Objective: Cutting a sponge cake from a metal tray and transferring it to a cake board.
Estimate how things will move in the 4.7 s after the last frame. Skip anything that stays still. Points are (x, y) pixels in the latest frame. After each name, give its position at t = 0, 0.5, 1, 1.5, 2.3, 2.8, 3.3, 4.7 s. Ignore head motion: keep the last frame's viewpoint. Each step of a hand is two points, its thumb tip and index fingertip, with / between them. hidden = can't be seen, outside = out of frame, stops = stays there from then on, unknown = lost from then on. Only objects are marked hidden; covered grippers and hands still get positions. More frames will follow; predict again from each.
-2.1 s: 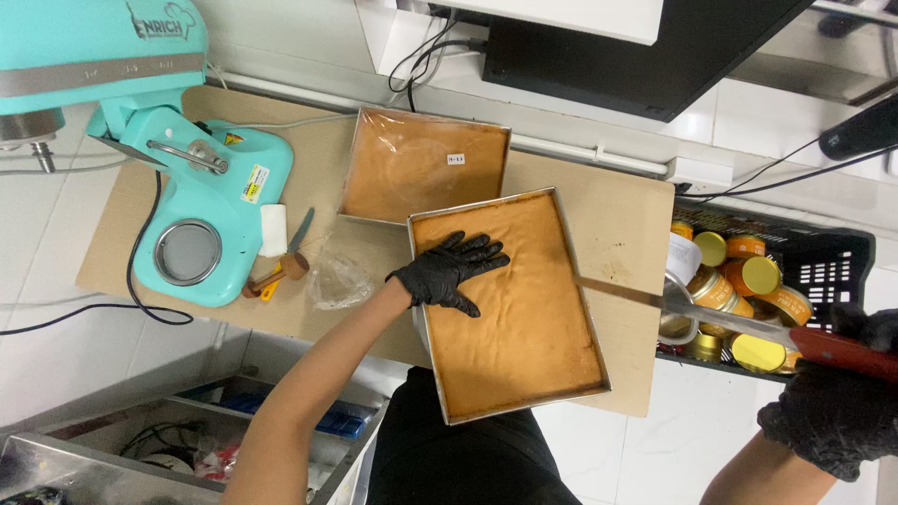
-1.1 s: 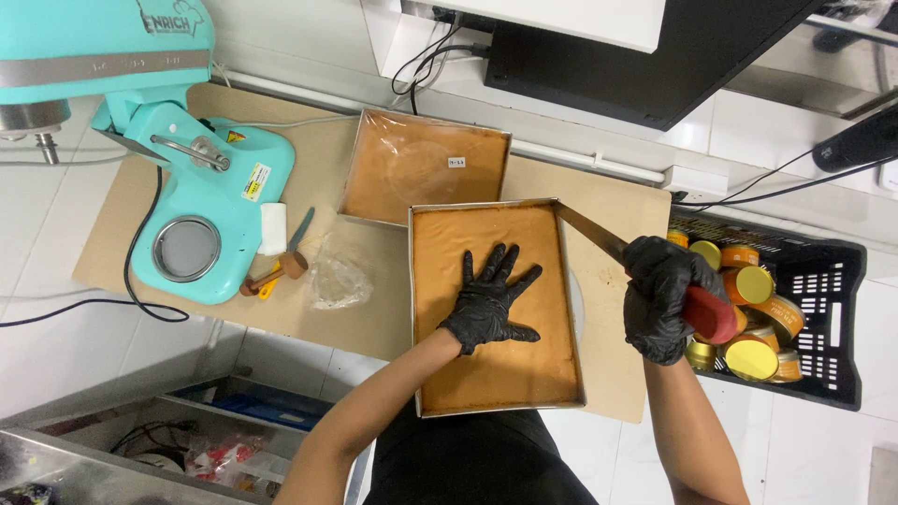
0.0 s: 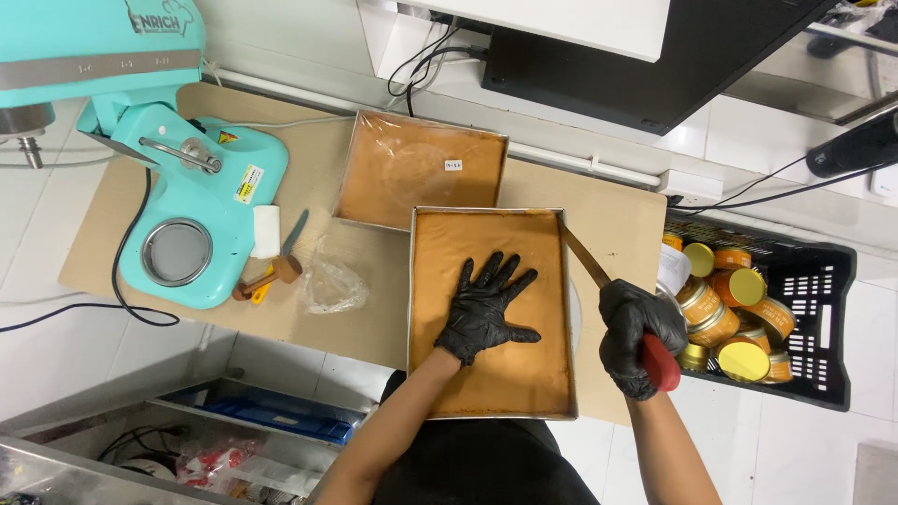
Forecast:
metal tray with uncovered sponge cake: (491, 311) (490, 322) (491, 326) (490, 328) (489, 329) (494, 330) (493, 328) (490, 336)
long red-handled palette knife: (609, 288) (617, 296) (631, 289) (619, 274) (618, 331) (622, 317) (704, 335) (627, 271)
left hand: (538, 344)/(532, 272) (536, 351)/(536, 285) (551, 233)/(545, 235) (548, 236)/(541, 239) (551, 238)/(537, 240) (552, 236)/(541, 239) (549, 237)/(539, 239) (543, 230)/(537, 235)
right hand: (603, 313)/(622, 341) (624, 317)/(619, 322) (623, 285)/(627, 298) (618, 263)/(624, 284) (619, 344)/(631, 362) (638, 297)/(635, 319) (730, 339)/(708, 350) (638, 235)/(640, 258)

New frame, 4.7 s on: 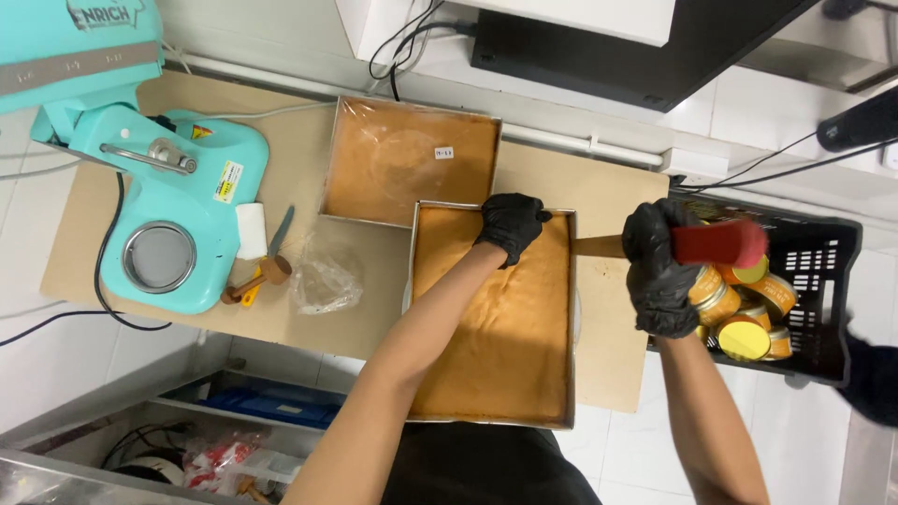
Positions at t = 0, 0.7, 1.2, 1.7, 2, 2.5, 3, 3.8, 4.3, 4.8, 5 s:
metal tray with uncovered sponge cake: (492, 314) (494, 309) (493, 302) (493, 303) (494, 301) (493, 298) (491, 299) (491, 302) (472, 291) (473, 320) (480, 333)
long red-handled palette knife: (634, 247) (627, 274) (636, 299) (634, 320) (646, 347) (645, 375) (641, 398) (634, 390) (768, 459) (699, 390) (696, 374)
left hand: (545, 205)/(539, 210) (549, 209)/(536, 213) (547, 208)/(535, 212) (547, 204)/(533, 208) (547, 203)/(537, 206) (545, 201)/(532, 204) (542, 201)/(530, 205) (540, 200)/(528, 203) (461, 181)/(450, 194) (524, 248)/(519, 227) (537, 244)/(528, 240)
right hand: (646, 209)/(648, 233) (638, 266)/(635, 281) (656, 296)/(649, 303) (644, 316)/(634, 328) (640, 336)/(633, 336) (650, 382)/(634, 375) (650, 410)/(639, 417) (649, 363)/(635, 380) (869, 479)/(833, 481) (787, 419)/(758, 445) (760, 408)/(747, 413)

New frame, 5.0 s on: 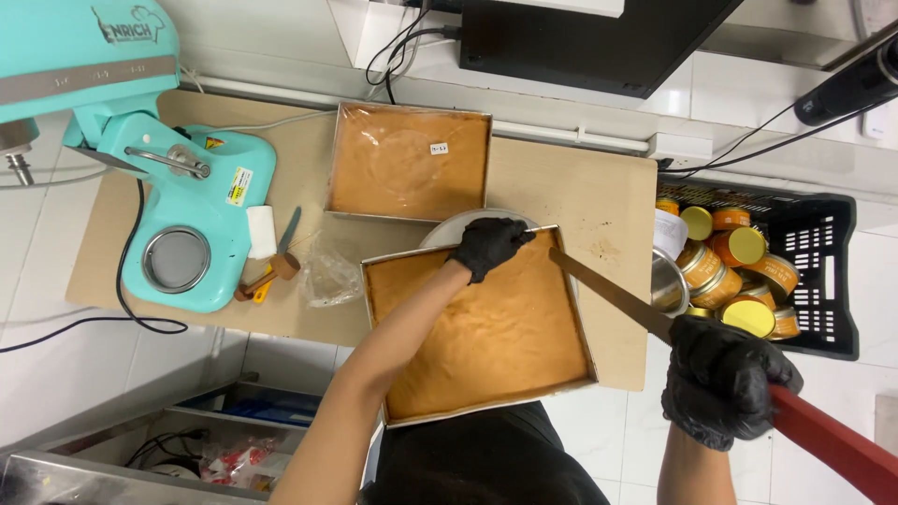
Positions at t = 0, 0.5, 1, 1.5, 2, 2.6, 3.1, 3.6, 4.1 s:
long red-handled palette knife: (681, 337) (644, 288) (620, 272) (614, 258) (615, 262) (614, 288) (616, 311) (627, 343) (635, 330)
right hand: (742, 362)/(731, 370) (656, 292)/(655, 313) (629, 266)/(621, 286) (615, 253)/(620, 269) (617, 241)/(618, 256) (621, 290)/(623, 315) (613, 304)/(624, 328) (632, 345)/(634, 338) (640, 324)/(646, 329)

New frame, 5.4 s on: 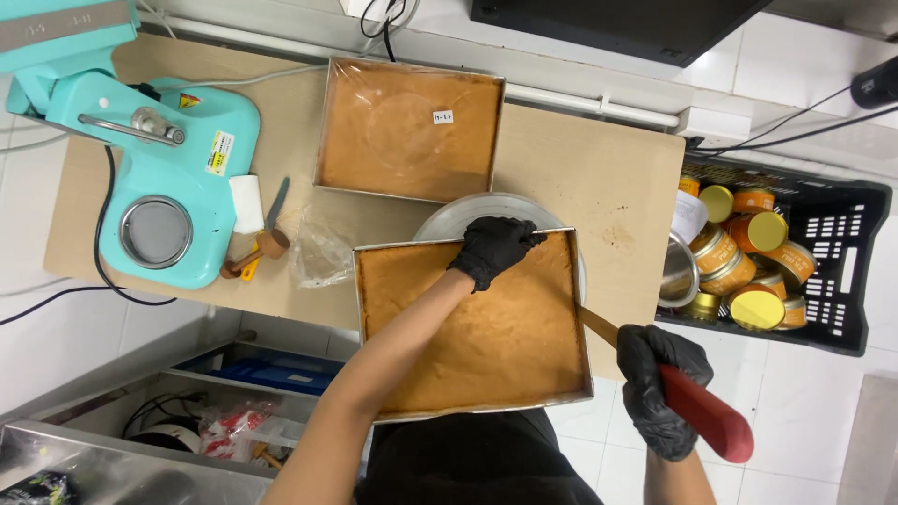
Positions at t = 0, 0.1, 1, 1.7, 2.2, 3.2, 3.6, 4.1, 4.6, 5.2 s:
metal tray with uncovered sponge cake: (473, 324) (473, 323) (471, 319) (469, 323) (470, 326) (466, 320) (468, 319) (467, 320) (489, 284) (492, 299)
long red-handled palette knife: (633, 348) (641, 353) (660, 378) (665, 410) (636, 414) (655, 393) (679, 401) (659, 409) (686, 300) (746, 218)
left hand: (539, 240)/(526, 237) (538, 239)/(528, 237) (536, 234)/(525, 230) (535, 234)/(522, 234) (538, 238)/(524, 237) (535, 235)/(523, 229) (537, 235)/(523, 228) (538, 234)/(522, 235) (513, 177)/(500, 184) (469, 198)/(463, 202)
right hand: (642, 364)/(634, 348) (651, 380)/(632, 354) (666, 403)/(652, 363) (662, 415)/(647, 402) (652, 424)/(643, 405) (660, 382)/(643, 373) (688, 392)/(680, 398) (683, 416)/(665, 387) (669, 287)/(672, 282) (712, 218)/(741, 228)

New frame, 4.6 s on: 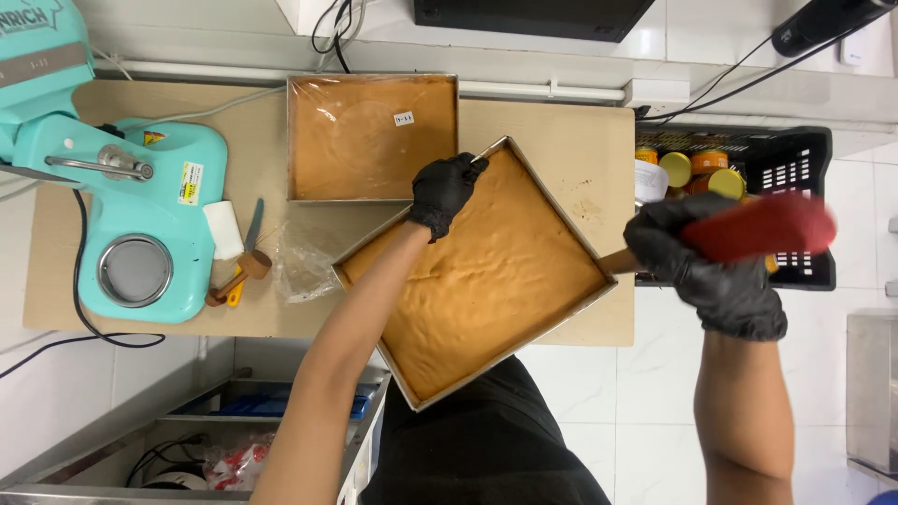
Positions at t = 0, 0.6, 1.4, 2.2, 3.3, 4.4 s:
metal tray with uncovered sponge cake: (473, 271) (478, 285) (485, 290) (481, 297) stops
long red-handled palette knife: (657, 254) (703, 168) (648, 227) (626, 213) (631, 289) (638, 376)
left hand: (483, 162)/(471, 170) (443, 189)/(437, 194) (546, 193)/(531, 192) (546, 194)/(530, 195) (546, 196)/(532, 194) (541, 190)/(524, 191)
right hand: (639, 243)/(642, 239) (672, 172)/(700, 178) (671, 208)/(670, 232) (644, 198)/(638, 201) (633, 279)/(623, 298) (636, 360)/(626, 368)

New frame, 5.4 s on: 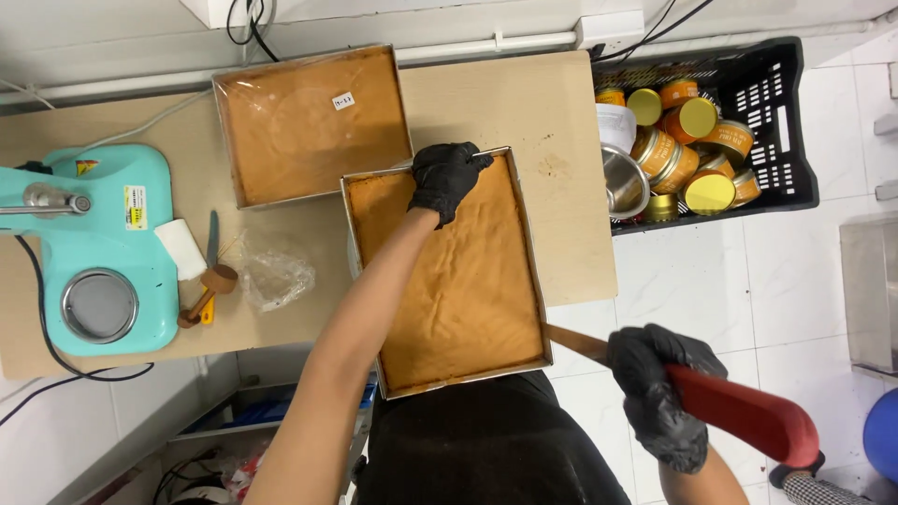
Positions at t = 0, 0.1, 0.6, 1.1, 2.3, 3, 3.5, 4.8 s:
metal tray with uncovered sponge cake: (448, 272) (447, 273) (447, 267) (446, 265) (427, 257) (435, 297) (438, 295) (429, 296)
long red-handled palette knife: (629, 363) (630, 365) (599, 328) (597, 337) (685, 315) (625, 277) (573, 237) (584, 268)
left hand: (491, 159)/(474, 161) (491, 159)/(473, 161) (491, 160)/(475, 162) (489, 158)/(474, 161) (532, 236)/(535, 208) (514, 220)/(502, 206) (515, 218)/(504, 206) (510, 213)/(499, 203)
right hand: (651, 380)/(624, 343) (643, 378)/(622, 347) (603, 322)/(605, 306) (599, 322)/(600, 315) (767, 332)/(761, 336) (658, 279)/(641, 294) (584, 228)/(584, 241) (596, 242)/(595, 267)

